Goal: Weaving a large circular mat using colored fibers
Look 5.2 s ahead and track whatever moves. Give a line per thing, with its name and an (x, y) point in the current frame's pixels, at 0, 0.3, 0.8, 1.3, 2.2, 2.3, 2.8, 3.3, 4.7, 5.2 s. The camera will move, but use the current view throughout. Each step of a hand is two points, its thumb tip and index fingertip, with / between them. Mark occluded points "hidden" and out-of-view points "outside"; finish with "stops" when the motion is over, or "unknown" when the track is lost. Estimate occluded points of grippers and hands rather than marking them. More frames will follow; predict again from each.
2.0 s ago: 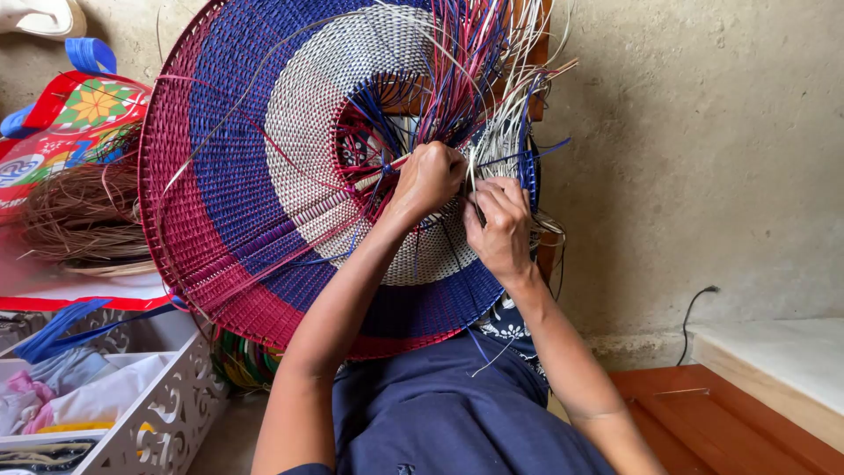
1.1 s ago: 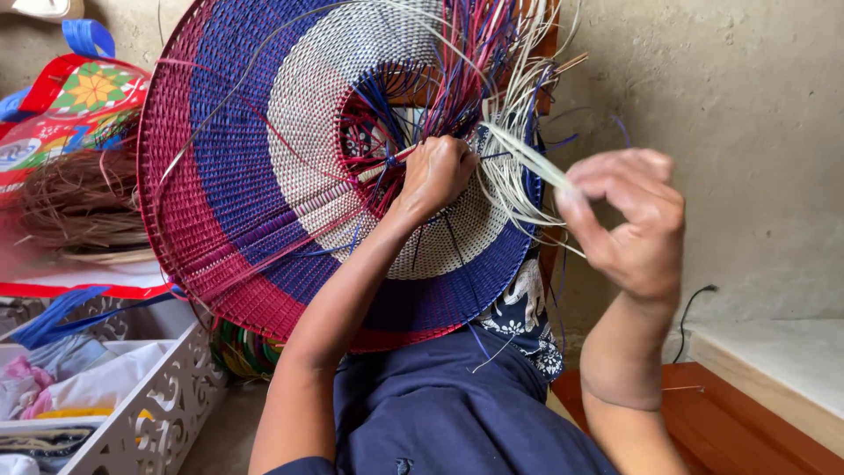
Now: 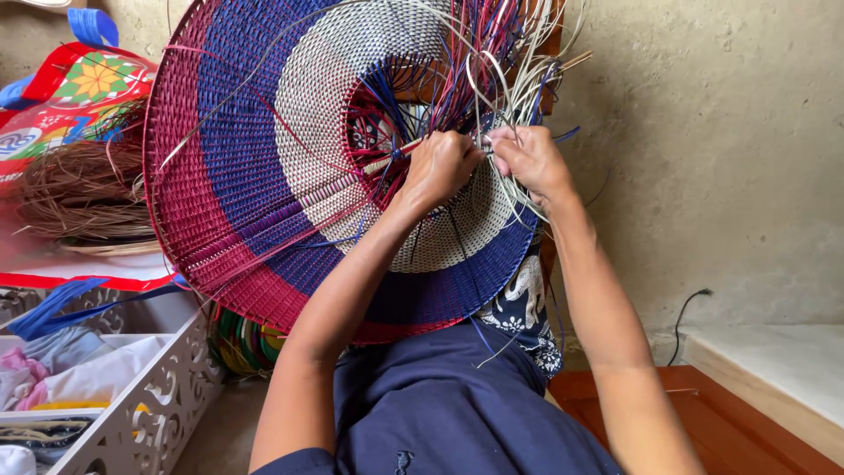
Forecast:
bunch of white fiber strands: (514, 112) (513, 115) (502, 121) (509, 125) (517, 116) (516, 112) (513, 113) (495, 140) (511, 109) (517, 102)
right hand: (495, 147)/(485, 137) (499, 131)/(499, 115) (483, 172)/(493, 175) (479, 175)/(484, 179) (499, 129)/(492, 129) (497, 123)/(488, 118) (486, 139)/(488, 135) (475, 207)/(478, 208) (498, 142)/(498, 142) (497, 129)/(499, 135)

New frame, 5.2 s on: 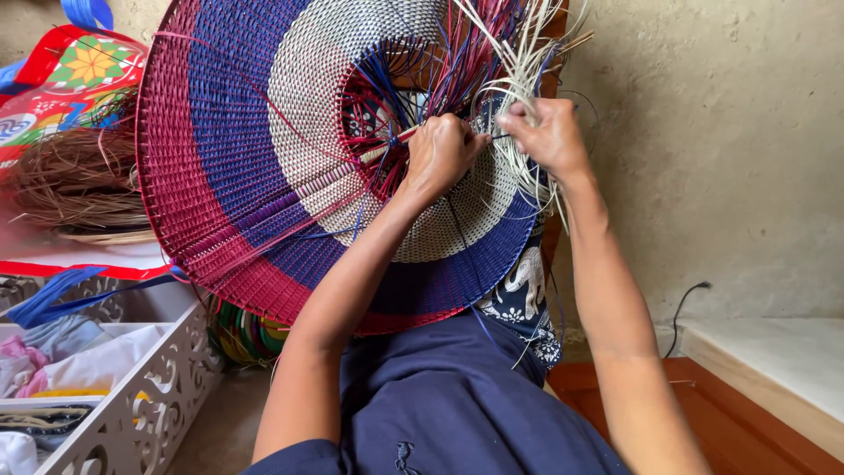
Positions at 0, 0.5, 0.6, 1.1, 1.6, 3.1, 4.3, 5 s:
bunch of white fiber strands: (521, 92) (519, 101) (517, 98) (517, 101) (510, 105) (521, 109) (529, 86) (511, 88)
right hand: (501, 119)/(502, 125) (503, 131)/(506, 137) (498, 129)/(500, 125) (499, 131)/(507, 144) (497, 162)/(505, 159) (502, 137)/(501, 146) (501, 127)/(510, 128) (491, 136)/(502, 132)

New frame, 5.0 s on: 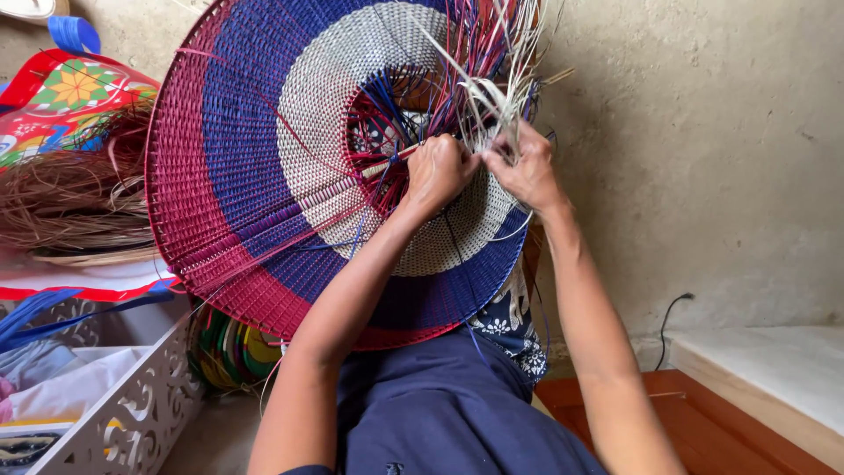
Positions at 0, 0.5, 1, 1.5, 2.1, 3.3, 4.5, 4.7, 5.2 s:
bunch of white fiber strands: (498, 108) (515, 115) (511, 105) (521, 92) (524, 99) (510, 103) (503, 128) (509, 115) (508, 106)
right hand: (481, 154)/(491, 149) (500, 159)/(503, 145) (500, 146)/(486, 146) (509, 111)/(509, 100) (506, 123)/(509, 119) (482, 124)/(485, 124) (501, 172)/(515, 179) (498, 142)/(492, 149) (499, 134)/(499, 129)

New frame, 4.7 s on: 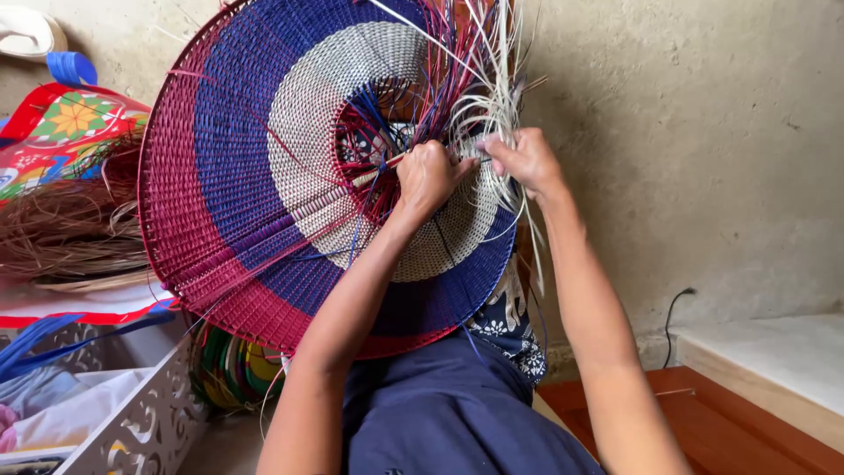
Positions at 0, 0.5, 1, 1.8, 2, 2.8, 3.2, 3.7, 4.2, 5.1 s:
bunch of white fiber strands: (496, 119) (493, 110) (493, 107) (491, 131) (491, 116) (496, 109) (482, 144) (496, 131) (489, 118) (484, 146)
right hand: (486, 145)/(481, 153) (487, 138)/(487, 133) (480, 133)/(487, 137) (494, 183)/(514, 189) (493, 136)/(511, 149) (492, 118)/(499, 134) (473, 204)/(479, 200) (492, 164)/(498, 174) (475, 137)/(494, 144) (476, 193)/(487, 190)

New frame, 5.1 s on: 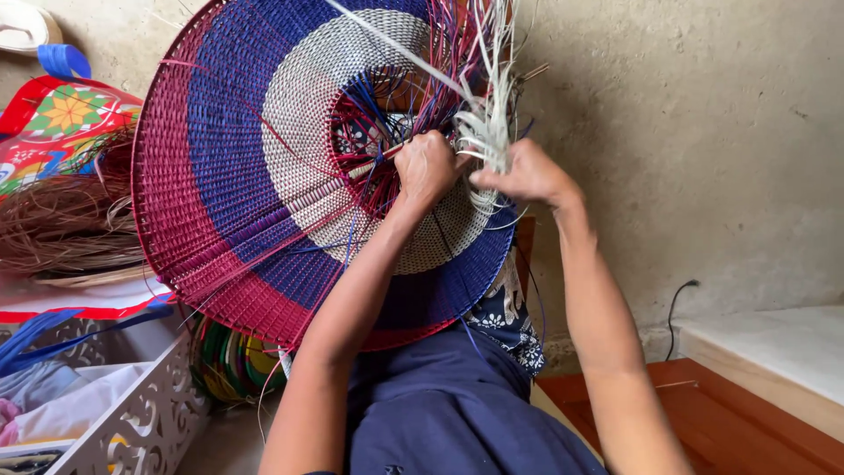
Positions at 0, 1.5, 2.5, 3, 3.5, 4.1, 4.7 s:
bunch of white fiber strands: (488, 136) (494, 105) (496, 133) (497, 113) (501, 104) (505, 128) (509, 119)
right hand: (480, 184)/(491, 182) (488, 116)/(497, 127) (505, 169)/(523, 179) (492, 141)/(491, 153) (496, 127)/(497, 117) (477, 161)/(505, 174) (499, 139)/(499, 146)

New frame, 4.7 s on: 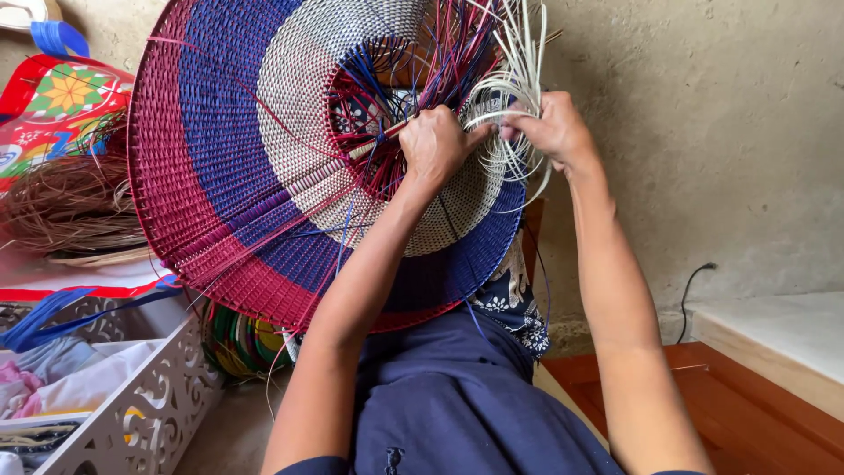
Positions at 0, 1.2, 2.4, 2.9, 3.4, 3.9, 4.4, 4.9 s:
bunch of white fiber strands: (516, 96) (509, 78) (507, 104) (569, 79) (567, 117) (565, 146) (501, 145) (495, 118)
right hand: (505, 118)/(504, 125) (506, 98)/(504, 91) (482, 147)/(488, 138) (731, 108)/(612, 12) unknown

